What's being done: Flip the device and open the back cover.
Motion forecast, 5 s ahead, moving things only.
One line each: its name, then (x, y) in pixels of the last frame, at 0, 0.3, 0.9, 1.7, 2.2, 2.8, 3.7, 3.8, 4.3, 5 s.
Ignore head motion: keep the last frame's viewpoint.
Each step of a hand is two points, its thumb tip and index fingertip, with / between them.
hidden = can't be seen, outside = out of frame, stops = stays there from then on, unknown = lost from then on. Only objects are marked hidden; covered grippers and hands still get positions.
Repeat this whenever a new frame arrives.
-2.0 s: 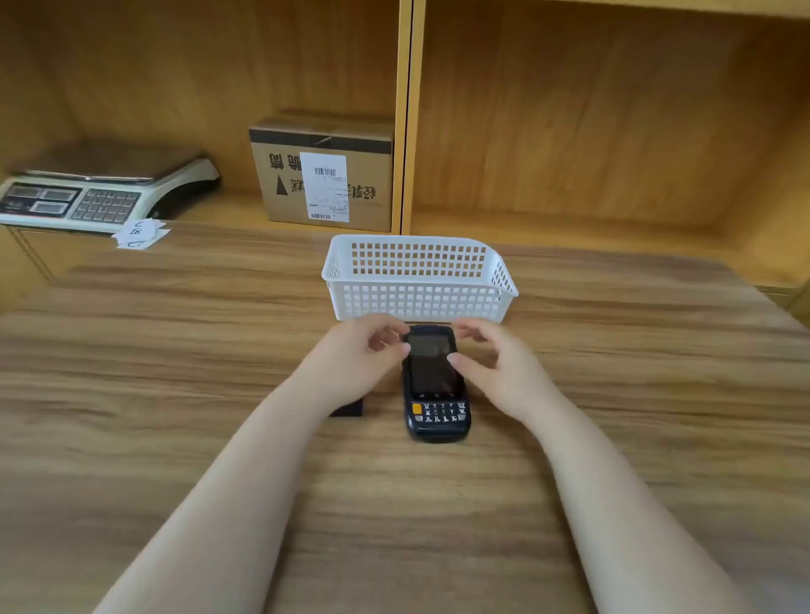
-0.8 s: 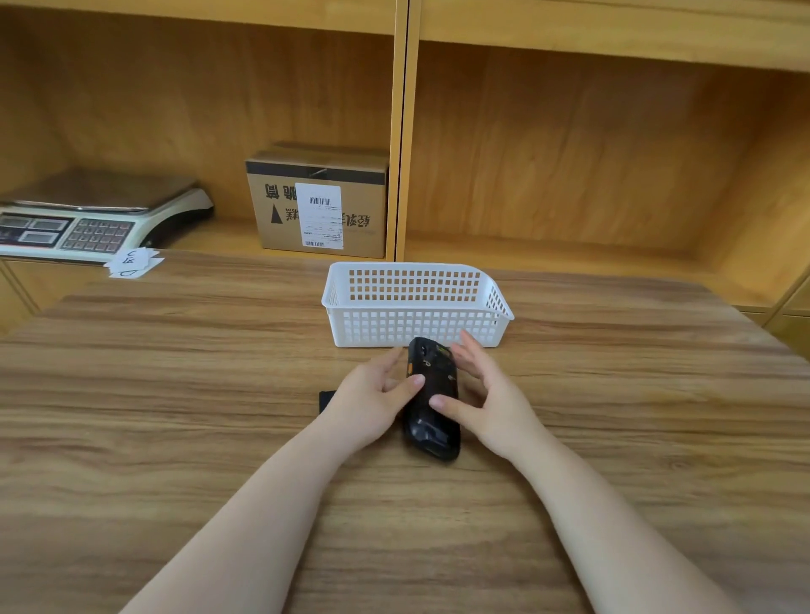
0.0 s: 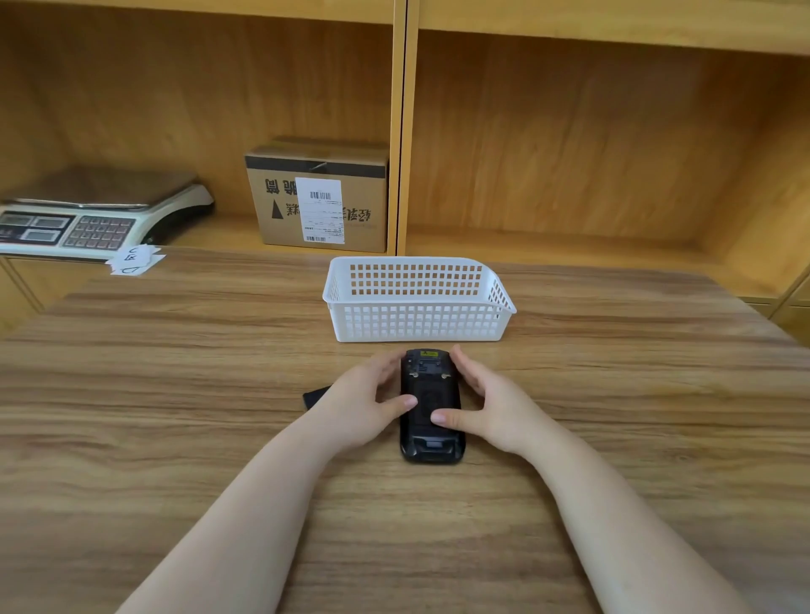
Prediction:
left hand: (410, 399)/(406, 345) (408, 382)/(409, 326) (408, 368)/(410, 340) (408, 360)/(411, 334) (411, 364)/(413, 343) (413, 367)/(411, 345) (414, 366)/(417, 352) (415, 366)/(416, 353) (425, 376)/(417, 341) (438, 472)/(421, 359)
right hand: (428, 422)/(455, 346) (432, 423)/(456, 346) (445, 372)/(441, 346) (448, 372)/(445, 348) (445, 369)/(438, 351) (441, 363)/(443, 350) (452, 379)/(452, 350) (449, 384)/(450, 353) (463, 361)/(461, 332) (440, 468)/(436, 377)

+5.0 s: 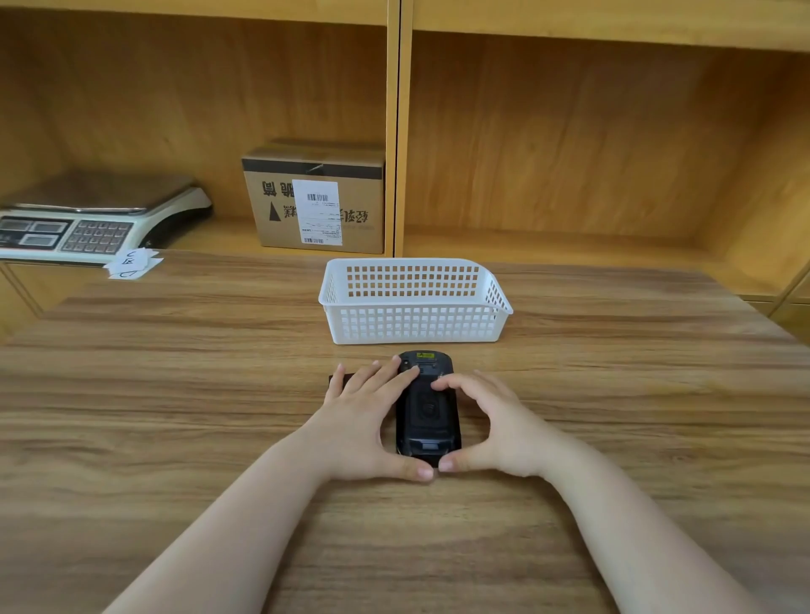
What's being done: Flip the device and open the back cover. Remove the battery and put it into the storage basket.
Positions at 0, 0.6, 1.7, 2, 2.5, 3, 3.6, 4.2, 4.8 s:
black back cover: (429, 411) (429, 405) (509, 421) (497, 422) stops
black battery with red label: hidden hidden (430, 410) (430, 410) (429, 408) (428, 408) (425, 398) (433, 388) (494, 256)
left hand: (434, 475)/(417, 361) (434, 482)/(412, 352) (436, 462)/(408, 353) (434, 466)/(409, 353) (423, 434)/(413, 359) (424, 432)/(416, 367) (424, 413)/(418, 373) (423, 378)/(420, 350) (434, 391)/(432, 353)
right hand: (436, 470)/(432, 379) (422, 469)/(426, 368) (516, 388)/(518, 369) (437, 428)/(427, 363) (428, 438)/(426, 367) (437, 434)/(432, 378) (444, 409)/(446, 395) (442, 378)/(435, 380) (516, 260)/(510, 251)

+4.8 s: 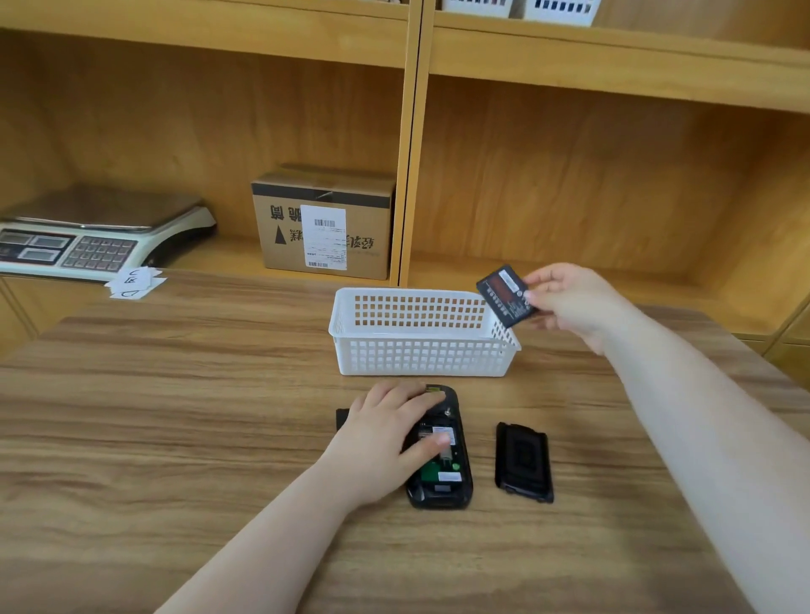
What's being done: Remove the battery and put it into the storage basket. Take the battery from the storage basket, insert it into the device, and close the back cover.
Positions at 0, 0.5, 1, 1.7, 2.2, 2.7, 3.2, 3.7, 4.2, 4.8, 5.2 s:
black handheld scanner device: (439, 448) (438, 436) (434, 439) (451, 467) stops
black battery with red label: (508, 295) (447, 330) (443, 359) stops
black battery with red label: (343, 419) (343, 419) (343, 419) (343, 419) (369, 431) (455, 440) (470, 413) (462, 433) (451, 435) (477, 407) (444, 422)
left hand: (447, 432)/(443, 389) (443, 430)/(438, 382) (425, 416)/(419, 373) (400, 463)/(374, 383) (392, 467)/(361, 386) (478, 485)/(466, 375) (445, 429)/(442, 405) (435, 410)/(434, 417) (424, 410)/(422, 415) (435, 405)/(436, 384) (426, 398)/(437, 393)
right hand: (527, 299)/(520, 289) (457, 316)/(447, 318) (460, 323)/(456, 328) (485, 440)/(477, 406) (496, 436)/(486, 412) (454, 425)/(455, 414) (471, 425)/(478, 409) (473, 412)/(459, 399) (431, 482)/(434, 414) (480, 410)/(476, 404) (447, 465)/(461, 375)

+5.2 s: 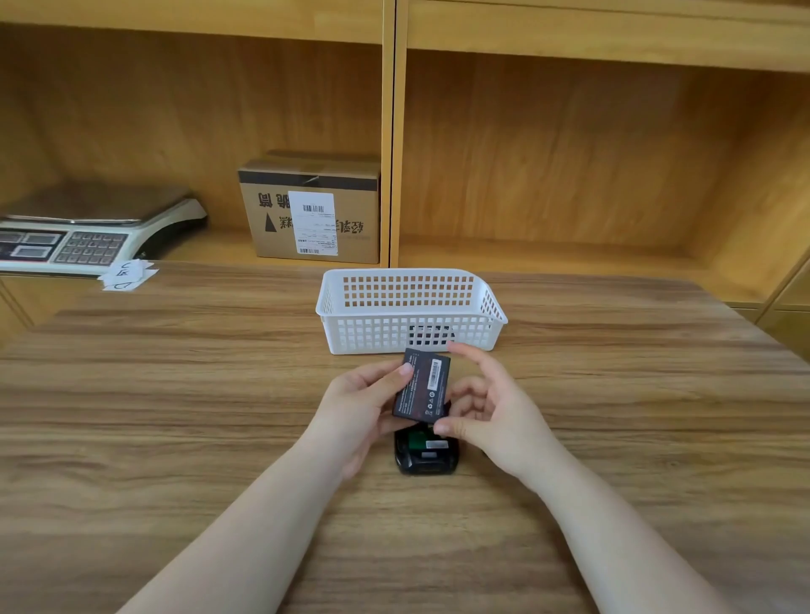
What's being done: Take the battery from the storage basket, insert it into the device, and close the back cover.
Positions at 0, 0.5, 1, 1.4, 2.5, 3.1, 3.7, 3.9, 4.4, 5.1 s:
black handheld scanner device: (425, 436) (425, 436) (426, 416) (426, 416) (426, 417) (425, 417) (425, 426) (425, 426) (425, 426) (423, 419)
black back cover: (501, 445) (501, 445) (501, 445) (501, 445) (501, 445) (496, 386) (428, 396) (427, 407) (427, 414) (423, 420)
black battery with red label: (421, 386) (427, 424) (432, 425) (428, 419) (428, 427) (428, 427) (428, 427) hidden hidden hidden
left hand: (410, 369)/(422, 365) (423, 407)/(409, 392) (417, 451)/(408, 360) (423, 443)/(411, 371) (426, 443)/(403, 358) (424, 441)/(407, 353) (417, 417)/(410, 347) (417, 430)/(410, 362) (417, 439)/(411, 372) (417, 437)/(408, 375)
right hand: (433, 432)/(445, 346) (435, 460)/(432, 401) (440, 458)/(430, 396) (438, 440)/(429, 403) (523, 425)/(519, 357) (485, 436)/(493, 327) (436, 424)/(421, 356) (434, 428)/(421, 360) (434, 434)/(424, 361) (433, 438)/(427, 376)

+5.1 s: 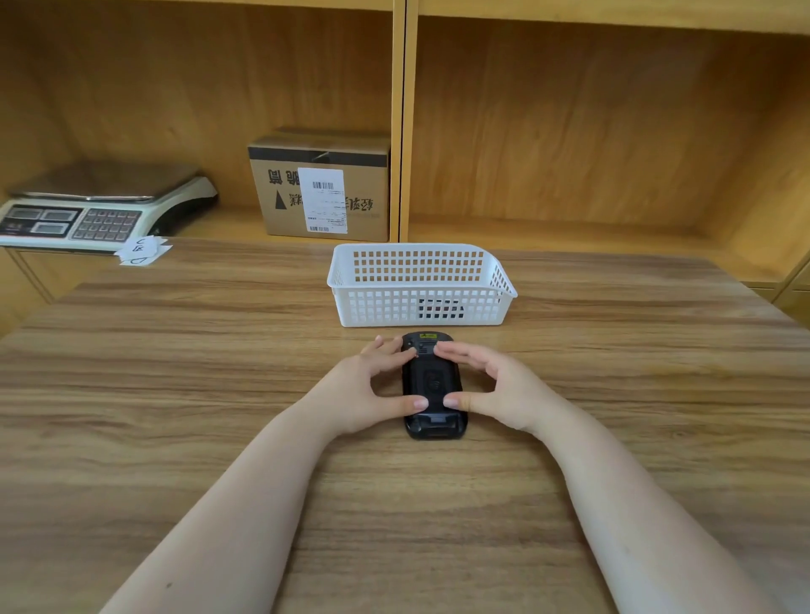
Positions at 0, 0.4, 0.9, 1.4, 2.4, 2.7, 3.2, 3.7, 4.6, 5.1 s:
left hand: (427, 403)/(418, 345) (423, 398)/(433, 367) (423, 379)/(435, 369) (420, 375)/(440, 350) (412, 347)/(410, 345) (421, 353)/(412, 346) (413, 352)/(411, 349) stops
right hand: (442, 404)/(437, 346) (446, 405)/(438, 369) (451, 378)/(437, 367) (452, 375)/(431, 350) (459, 345)/(455, 338) (444, 358)/(442, 347) (444, 359)/(447, 356) stops

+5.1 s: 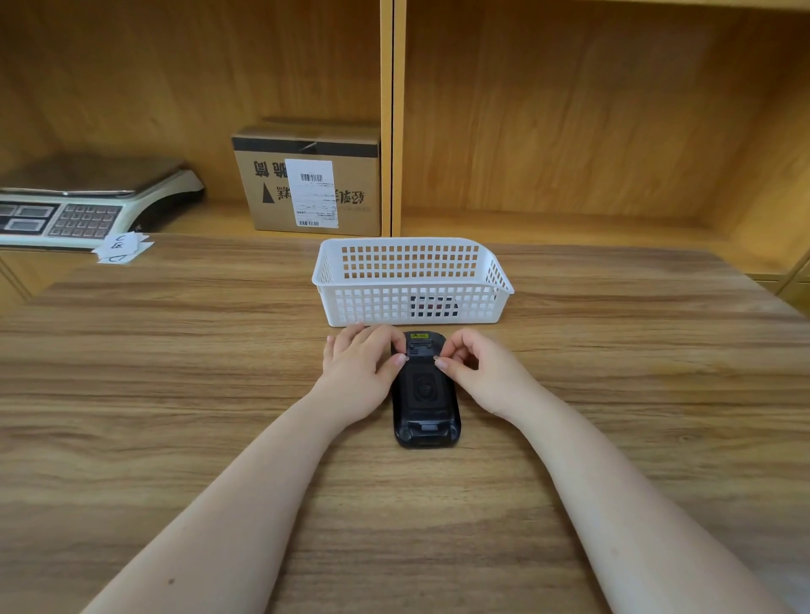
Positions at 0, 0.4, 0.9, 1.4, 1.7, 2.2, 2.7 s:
left hand: (397, 353)/(401, 352) (399, 353)/(399, 355) (389, 342)/(398, 336) (366, 388)/(414, 351) (374, 387)/(417, 346) (351, 441)/(419, 385) (373, 430)/(424, 384)
right hand: (434, 360)/(442, 360) (435, 359)/(442, 361) (448, 350)/(442, 347) (518, 407)/(430, 360) (495, 401)/(429, 354) (528, 436)/(437, 389) (512, 454)/(439, 393)

